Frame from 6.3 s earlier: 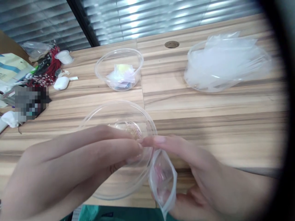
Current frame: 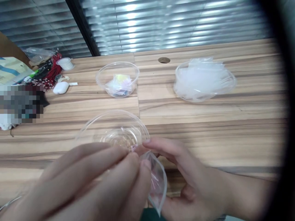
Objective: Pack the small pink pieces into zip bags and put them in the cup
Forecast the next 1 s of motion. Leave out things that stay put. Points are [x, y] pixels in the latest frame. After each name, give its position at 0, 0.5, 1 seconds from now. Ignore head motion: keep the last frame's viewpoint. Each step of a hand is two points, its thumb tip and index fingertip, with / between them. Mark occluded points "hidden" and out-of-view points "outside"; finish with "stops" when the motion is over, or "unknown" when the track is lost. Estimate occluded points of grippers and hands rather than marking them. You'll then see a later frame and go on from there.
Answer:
small clear zip bag: [157, 183] [160, 197] [155, 187]
right hand: [153, 206]/[143, 146] [153, 219]/[141, 148] [158, 216]/[138, 155]

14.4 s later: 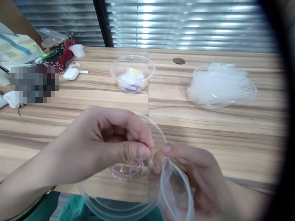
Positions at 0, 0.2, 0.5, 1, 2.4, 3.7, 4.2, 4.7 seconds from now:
small pink piece: [151, 163] [156, 161] [172, 177] [173, 180] hidden hidden hidden hidden
left hand: [151, 151]/[154, 149] [153, 155]/[160, 154] [163, 171]/[173, 176] [156, 171]/[173, 178] [155, 186]/[181, 176] unknown
right hand: [164, 220]/[161, 150] [158, 211]/[166, 148] [163, 220]/[167, 151] [162, 218]/[163, 152] outside/[158, 150] outside/[155, 151] outside/[151, 154] outside/[158, 156]

